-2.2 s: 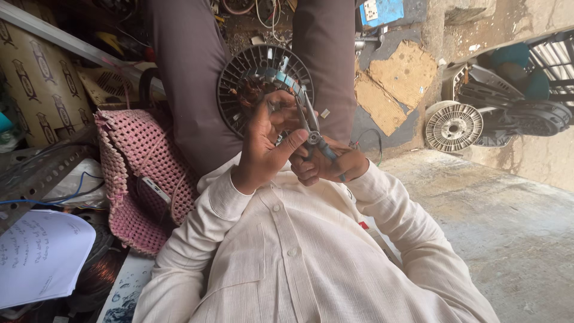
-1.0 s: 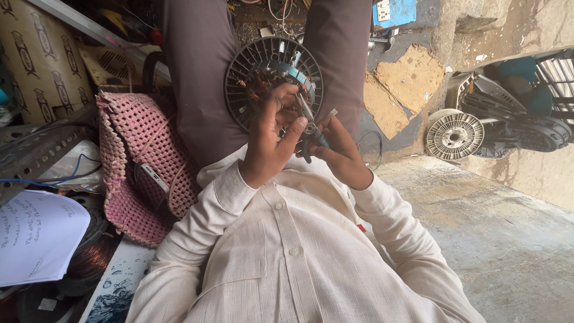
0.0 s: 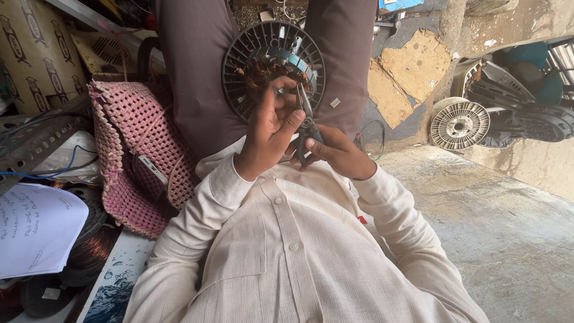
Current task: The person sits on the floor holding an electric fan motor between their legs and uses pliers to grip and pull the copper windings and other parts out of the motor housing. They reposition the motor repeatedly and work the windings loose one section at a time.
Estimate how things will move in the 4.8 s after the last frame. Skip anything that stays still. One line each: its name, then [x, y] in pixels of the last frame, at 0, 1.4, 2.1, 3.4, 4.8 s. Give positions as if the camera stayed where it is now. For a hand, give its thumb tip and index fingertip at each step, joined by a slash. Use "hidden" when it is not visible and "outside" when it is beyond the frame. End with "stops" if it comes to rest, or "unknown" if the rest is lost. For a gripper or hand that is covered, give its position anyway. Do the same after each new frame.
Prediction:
left hand: [302, 113]/[296, 83] [296, 113]/[275, 79] [302, 133]/[300, 100] [304, 128]/[281, 111] [304, 129]/[284, 120]
right hand: [310, 140]/[293, 139] [306, 140]/[299, 132] [323, 125]/[306, 129] [315, 136]/[318, 144] [316, 138]/[313, 144]

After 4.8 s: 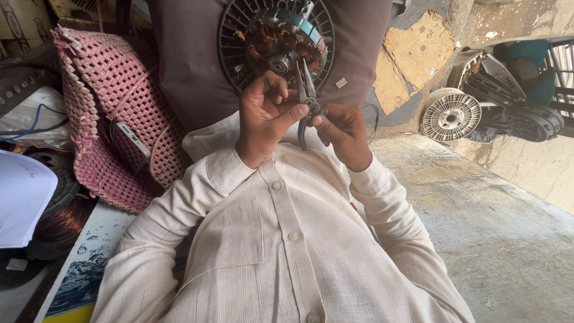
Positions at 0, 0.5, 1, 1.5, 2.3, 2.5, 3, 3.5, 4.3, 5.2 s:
blue-handled needle-nose pliers: [311, 105] [313, 114] [286, 123] [283, 90] [250, 65] [254, 69] [300, 82] [303, 74] [308, 84] [303, 85]
green-handled screwdriver: hidden hidden hidden hidden hidden hidden [464, 133] [357, 112] [382, 76] hidden
left hand: [305, 109]/[284, 96] [304, 116]/[290, 96] [270, 132]/[272, 97] [270, 89]/[275, 73] [227, 61]/[230, 49] [231, 66]/[234, 52] [284, 80]/[285, 65] [291, 77]/[296, 66] [294, 78]/[300, 67] [283, 82]/[290, 69]
right hand: [315, 120]/[311, 125] [309, 131]/[298, 102] [287, 142]/[296, 110] [293, 106]/[318, 73] outside outside [479, 148]/[478, 112] [341, 118]/[358, 93] [352, 81]/[378, 65] unknown

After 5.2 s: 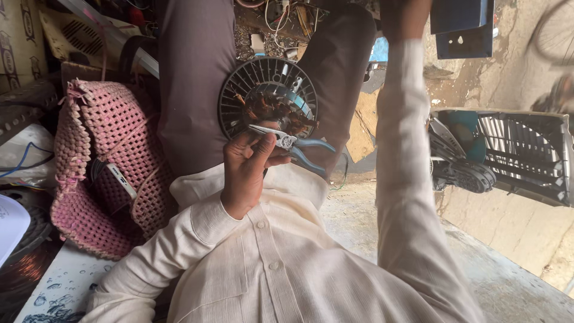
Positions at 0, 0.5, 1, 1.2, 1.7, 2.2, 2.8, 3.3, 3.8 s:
blue-handled needle-nose pliers: [288, 141] [296, 140] [313, 159] [319, 156] [309, 155] [304, 163] [310, 154] [299, 143] [294, 140]
fan motor stator with copper windings: [276, 106] [276, 106] [276, 106] [276, 106] [280, 112] [283, 115] [280, 110] [279, 112] [280, 107]
left hand: [271, 137]/[277, 126] [285, 138]/[288, 125] [292, 135]/[294, 118] [311, 127]/[313, 114] [287, 129]/[286, 123] [290, 139]/[289, 126] [287, 158]/[296, 90] [295, 145]/[289, 88] [295, 141]/[289, 84]

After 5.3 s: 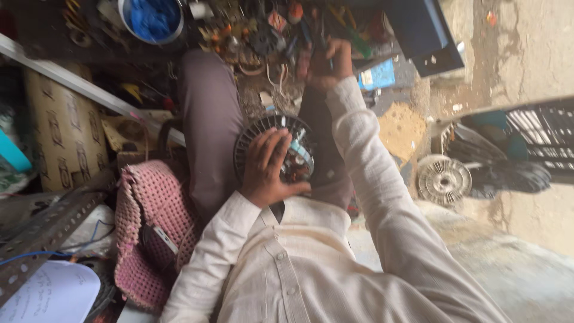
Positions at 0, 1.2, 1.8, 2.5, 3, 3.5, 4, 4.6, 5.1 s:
blue-handled needle-nose pliers: [319, 45] [329, 79] [327, 180] [333, 201] [324, 204] [328, 199] [312, 178] [297, 185] [309, 180]
left hand: [311, 187]/[291, 134] [308, 63]/[309, 43] [316, 175]/[318, 145] [306, 181]/[299, 158] [314, 194]/[309, 173] [303, 191]/[296, 176] [300, 190]/[302, 136] [299, 185]/[288, 141] [308, 184]/[292, 137]
right hand: [323, 33]/[304, 33] [341, 101]/[319, 92] [357, 219]/[321, 196] [362, 233]/[335, 215] [354, 237]/[321, 219] [354, 228]/[327, 211] [330, 213]/[308, 194] [308, 204]/[305, 187] [318, 195]/[316, 183]

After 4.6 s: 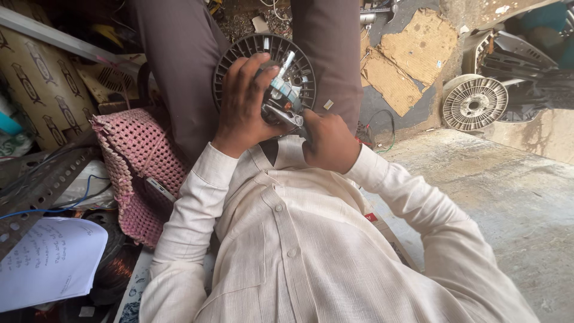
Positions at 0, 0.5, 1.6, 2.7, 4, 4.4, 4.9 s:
blue-handled needle-nose pliers: [297, 121] [310, 114] [313, 122] [390, 44] [323, 120] [318, 118] [306, 143]
fan motor stator with copper windings: [278, 92] [281, 87] [283, 77] [282, 83] [277, 83] [277, 87] [272, 98]
left hand: [297, 121]/[275, 68] [307, 118]/[279, 62] [310, 117]/[274, 48] [302, 105]/[259, 55] [293, 104]/[284, 67] [292, 104]/[283, 71] [293, 127]/[276, 84]
right hand: [311, 141]/[307, 123] [321, 130]/[318, 117] [321, 163]/[318, 148] [394, 88]/[374, 67] [344, 148]/[330, 141] [343, 143]/[333, 136] [336, 172]/[319, 159]

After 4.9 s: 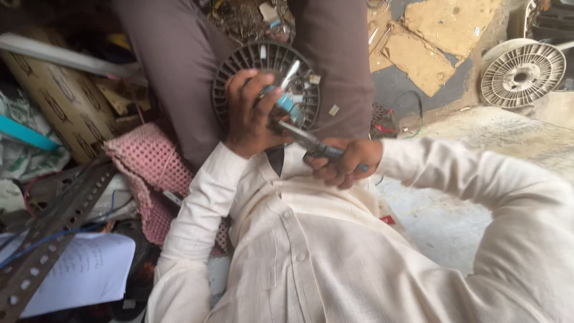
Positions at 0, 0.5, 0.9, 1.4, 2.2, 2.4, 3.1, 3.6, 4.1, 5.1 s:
blue-handled needle-nose pliers: [316, 146] [298, 153] [322, 129] [335, 143] [352, 161] [359, 164] [345, 169] [349, 166] [336, 165] [339, 140]
fan motor stator with copper windings: [275, 104] [272, 110] [279, 102] [281, 106] [273, 136] [273, 138] [272, 141] [276, 138] [274, 138] [277, 125]
left hand: [301, 130]/[277, 89] [300, 118]/[256, 87] [307, 113]/[273, 84] [308, 117]/[272, 91] [293, 157]/[278, 136] [294, 154]/[280, 139] [295, 151]/[276, 141] [299, 141]/[289, 139] [298, 146]/[282, 143] [305, 140]/[297, 126]
right hand: [348, 175]/[330, 162] [325, 188]/[310, 173] [351, 141]/[341, 129] [361, 177]/[348, 162] [406, 180]/[375, 177] [410, 180]/[382, 177] [393, 191]/[368, 186] [363, 191]/[352, 178] [374, 195]/[358, 183] [358, 162]/[350, 156]

